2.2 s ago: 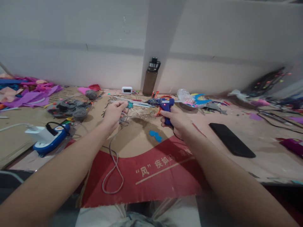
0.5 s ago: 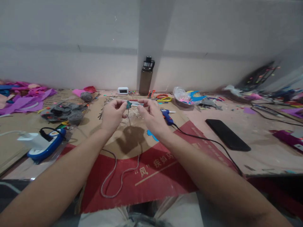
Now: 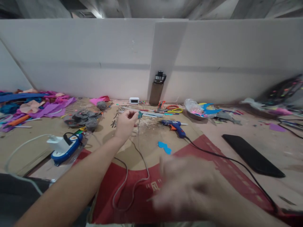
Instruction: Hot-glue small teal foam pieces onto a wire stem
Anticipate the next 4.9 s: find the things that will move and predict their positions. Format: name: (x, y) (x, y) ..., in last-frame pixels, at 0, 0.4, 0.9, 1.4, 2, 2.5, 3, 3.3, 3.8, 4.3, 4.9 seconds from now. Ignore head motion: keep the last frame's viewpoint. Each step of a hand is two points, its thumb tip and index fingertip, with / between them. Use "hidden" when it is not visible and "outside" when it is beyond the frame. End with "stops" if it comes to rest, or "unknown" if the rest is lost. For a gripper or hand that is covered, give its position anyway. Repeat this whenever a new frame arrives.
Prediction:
teal foam star: (140, 115) (142, 115) (145, 118) (147, 119) (149, 121) (149, 120) (150, 123) (149, 124) (149, 125) (148, 125) (150, 123)
gray cord: (122, 210) (123, 208) (122, 207) (123, 206) (124, 205) (132, 202) stops
left hand: (140, 113)/(139, 114) (140, 114)/(141, 114) (145, 114)/(144, 116) (147, 115)/(146, 118) (148, 117)/(148, 121) (147, 118)/(150, 119) (150, 122)/(149, 121) (150, 122)/(149, 122) (150, 123)/(148, 123) (150, 123)/(148, 124) (151, 124)/(148, 116)
right hand: (175, 221)/(157, 217) (140, 119)/(150, 116) (149, 116)/(150, 118) (151, 114)/(153, 121) (151, 114)/(155, 121) (151, 115)/(156, 121) (151, 117)/(156, 122) (150, 117)/(155, 123) (149, 118)/(154, 124) (148, 118)/(153, 124) (149, 119)/(150, 122)

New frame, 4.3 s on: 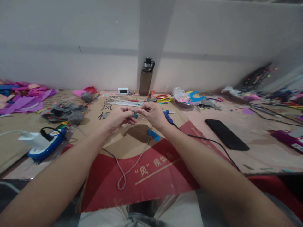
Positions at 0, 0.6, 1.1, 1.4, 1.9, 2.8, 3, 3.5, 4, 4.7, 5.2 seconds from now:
teal foam star: (135, 115) (136, 113) (137, 112) (136, 113) (135, 112) (141, 106) (140, 107) stops
left hand: (136, 113)/(135, 114) (137, 113)/(134, 106) (136, 111)/(135, 110) (136, 111)/(133, 111) (135, 110)/(135, 110) (126, 110)/(126, 110) (125, 110)/(127, 110) (132, 114)/(134, 116) unknown
right hand: (134, 108)/(140, 114) (135, 109)/(137, 112) (137, 106)/(140, 111) (138, 105)/(140, 112) (135, 107)/(137, 106) (144, 102)/(144, 106) (143, 102)/(144, 107) (142, 103)/(143, 107) (143, 102)/(143, 107) (142, 103)/(143, 107) (141, 104)/(142, 108)

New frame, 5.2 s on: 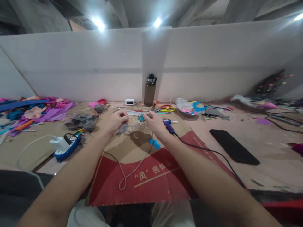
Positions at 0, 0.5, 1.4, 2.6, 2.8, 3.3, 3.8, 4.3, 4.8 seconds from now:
left hand: (130, 118)/(126, 117) (133, 121)/(130, 119) (133, 121)/(132, 120) (136, 122)/(133, 120) (135, 122)/(133, 120) (137, 121)/(134, 120) (136, 118)/(135, 121) (136, 120)/(134, 119) (134, 119)/(130, 117)

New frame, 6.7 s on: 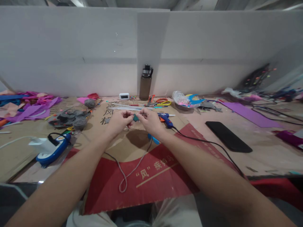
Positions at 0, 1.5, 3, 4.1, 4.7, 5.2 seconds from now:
right hand: (137, 114)/(138, 117) (138, 115)/(138, 118) (139, 115)/(139, 116) (139, 113)/(139, 117) (135, 118)/(136, 119) (133, 119)/(134, 120)

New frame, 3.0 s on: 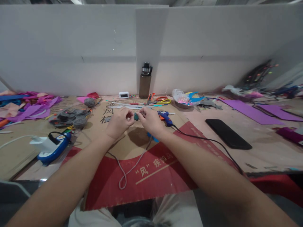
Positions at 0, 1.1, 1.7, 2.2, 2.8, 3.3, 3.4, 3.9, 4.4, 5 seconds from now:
teal foam star: (136, 117) (136, 117) (137, 120) (136, 121) (136, 119) (135, 121) (135, 121) (133, 113) (134, 112) (129, 111)
left hand: (132, 117)/(132, 117) (137, 118)/(135, 117) (135, 116)/(136, 119) (133, 112)/(136, 117) (135, 115)/(137, 116) (135, 115)/(135, 117) (136, 116)/(135, 117) (134, 113)/(131, 110) (137, 113)/(131, 113) (132, 112)/(129, 109)
right hand: (138, 113)/(138, 115) (138, 112)/(138, 115) (134, 117)/(135, 118) (132, 118)/(133, 118) (134, 114)/(136, 116) (133, 117)/(134, 118) (133, 117)/(134, 117) (137, 113)/(138, 115) (137, 109)/(142, 119) (136, 114)/(136, 112)

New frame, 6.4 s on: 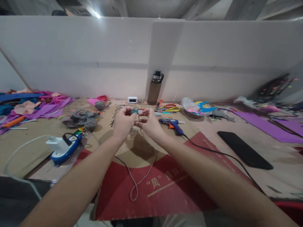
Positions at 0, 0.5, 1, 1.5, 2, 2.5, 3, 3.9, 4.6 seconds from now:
teal foam star: (135, 112) (139, 113) (144, 116) (145, 118) (147, 118) (145, 119) (143, 118) (144, 118) (140, 114)
left hand: (136, 114)/(135, 111) (142, 115)/(140, 113) (147, 119)/(145, 116) (148, 120)/(148, 118) (152, 119)/(149, 120) (146, 119)/(145, 120) (145, 115)/(144, 116) (147, 115)/(145, 116) (142, 111)/(141, 112)
right hand: (133, 120)/(143, 112) (144, 114)/(145, 115) (147, 110)/(150, 117) (146, 109)/(150, 120) (146, 110)/(149, 121) (145, 112)/(146, 121) (145, 115)/(146, 117) (146, 116)/(147, 118) (147, 116)/(139, 113)

